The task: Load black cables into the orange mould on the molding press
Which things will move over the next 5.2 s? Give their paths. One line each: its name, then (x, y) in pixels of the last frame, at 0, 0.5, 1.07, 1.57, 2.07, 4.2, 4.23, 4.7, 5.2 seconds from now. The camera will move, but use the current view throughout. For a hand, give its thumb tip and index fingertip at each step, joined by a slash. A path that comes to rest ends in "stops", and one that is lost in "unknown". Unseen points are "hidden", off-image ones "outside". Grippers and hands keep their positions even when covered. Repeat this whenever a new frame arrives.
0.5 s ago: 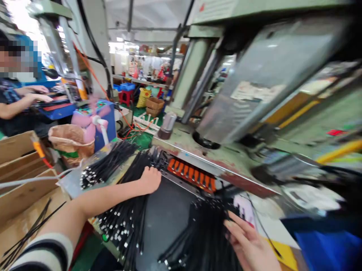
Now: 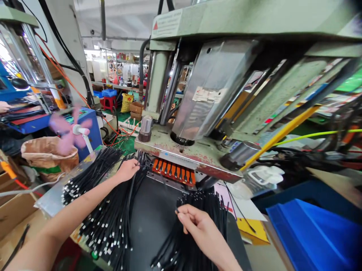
pair of black cables: hidden (155, 178) (154, 187) (135, 187) stops
bunch of moulded black cables: (173, 172) (173, 172) (173, 172) (173, 172) (173, 172) (170, 170) (169, 170) (180, 180) (185, 182)
left hand: (137, 166)/(138, 166) (147, 163)/(149, 164) (154, 157)/(149, 159) (126, 161)/(122, 164) (125, 159)/(122, 155) unknown
right hand: (176, 212)/(176, 220) (163, 198)/(158, 196) (150, 208)/(152, 218) (152, 187)/(149, 185) (194, 191)/(192, 190) (184, 162)/(184, 164) (184, 161)/(184, 163) (190, 169)/(189, 163) (202, 179)/(198, 178)

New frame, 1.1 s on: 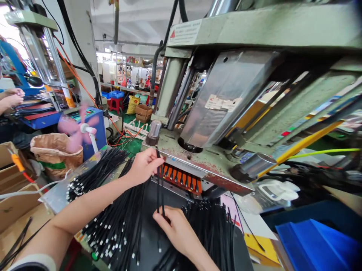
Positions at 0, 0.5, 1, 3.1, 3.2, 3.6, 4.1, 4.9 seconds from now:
pair of black cables: (160, 192) (139, 190) stops
bunch of moulded black cables: (179, 178) (179, 178) (179, 178) (176, 176) (175, 176) (189, 189) (194, 191) (140, 187)
left hand: (164, 162)/(158, 163) (132, 163)/(128, 166) (131, 161)/(128, 156) unknown
right hand: (156, 213)/(157, 224) (157, 191)/(154, 189) (202, 201)/(200, 199) (191, 169)/(191, 171) (191, 168)/(191, 170) (198, 176)/(197, 171) (210, 188)/(205, 187) (206, 228)/(203, 223)

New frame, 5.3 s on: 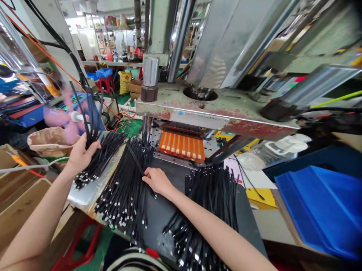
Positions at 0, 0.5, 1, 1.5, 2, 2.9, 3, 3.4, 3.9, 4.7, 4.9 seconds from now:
pair of black cables: (141, 170) (155, 157) (174, 125) (173, 133) (167, 139) (175, 135) stops
bunch of moulded black cables: (89, 132) (98, 153) hidden hidden hidden hidden hidden hidden hidden hidden hidden
pair of black cables: hidden hidden hidden hidden hidden hidden hidden (197, 162) (189, 132) (175, 143) (176, 144)
left hand: (100, 143)/(99, 135) (112, 152)/(104, 146) (163, 148)/(166, 146) (166, 155)/(171, 142) (175, 124)/(175, 125) (157, 147)/(159, 147) (165, 148)/(168, 149) (203, 145)/(200, 146) (201, 126)/(201, 117) (183, 130)/(183, 130) (182, 130)/(183, 128)
right hand: (144, 179)/(144, 179) (153, 166)/(153, 168) (167, 130)/(168, 135) (170, 132)/(169, 132) (171, 137)/(174, 136) (214, 175)/(212, 180) (211, 171)/(210, 176) (191, 158)/(187, 163) (176, 140)/(176, 142) (177, 139)/(178, 141) (181, 140)/(180, 140)

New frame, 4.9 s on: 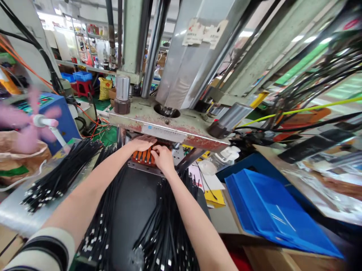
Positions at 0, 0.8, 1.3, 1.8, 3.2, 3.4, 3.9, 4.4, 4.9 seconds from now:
pair of black cables: hidden (157, 182) (163, 170) (166, 148) (160, 152) stops
pair of black cables: hidden hidden hidden hidden hidden hidden (162, 179) (165, 169) (175, 150)
left hand: (154, 142)/(155, 140) (138, 161)/(134, 163) (179, 160)/(166, 159) (169, 150)/(169, 143) (148, 173)/(144, 173) (142, 181)/(138, 175) (145, 167)/(144, 168) (174, 157)/(173, 165) (179, 148)/(182, 143)
right hand: (153, 151)/(153, 151) (156, 185)/(156, 183) (157, 173)/(155, 177) (160, 147)/(160, 151) (177, 179)/(180, 184) (174, 187)/(177, 192) (162, 184)/(162, 184) (158, 179)/(157, 180) (168, 148)/(169, 153)

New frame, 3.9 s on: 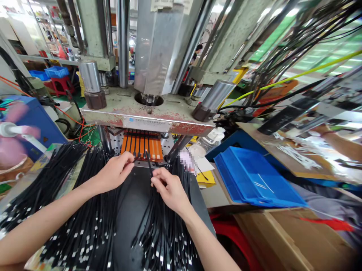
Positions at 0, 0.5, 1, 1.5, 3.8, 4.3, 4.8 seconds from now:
pair of black cables: (152, 173) (153, 163) (164, 141) (157, 145) stops
left hand: (132, 164)/(132, 165) (158, 150)/(158, 159) (163, 139)/(165, 134) (155, 167)/(161, 159) unknown
right hand: (152, 178)/(152, 178) (147, 174)/(147, 175) (155, 140)/(157, 145) (155, 140)/(153, 143) unknown

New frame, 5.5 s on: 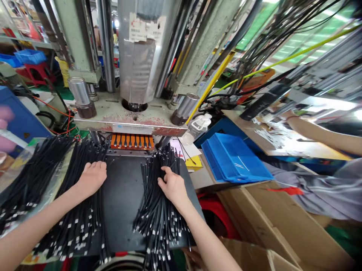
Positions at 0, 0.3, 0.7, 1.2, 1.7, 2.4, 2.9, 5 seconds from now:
pair of black cables: hidden hidden (159, 175) (130, 178) (125, 176) (96, 174) (108, 188) (108, 188)
left hand: (102, 170)/(102, 172) (108, 167)/(106, 168) (118, 161)/(114, 165) (128, 152)/(130, 154) (108, 157)/(104, 158) (72, 160)/(62, 153) (68, 157)/(63, 152) unknown
right hand: (162, 177)/(161, 169) (159, 174)/(160, 170) (161, 180)/(164, 192) (127, 177)/(122, 176) (111, 199)/(118, 206) (108, 156)/(107, 153) (173, 156)/(172, 155) unknown

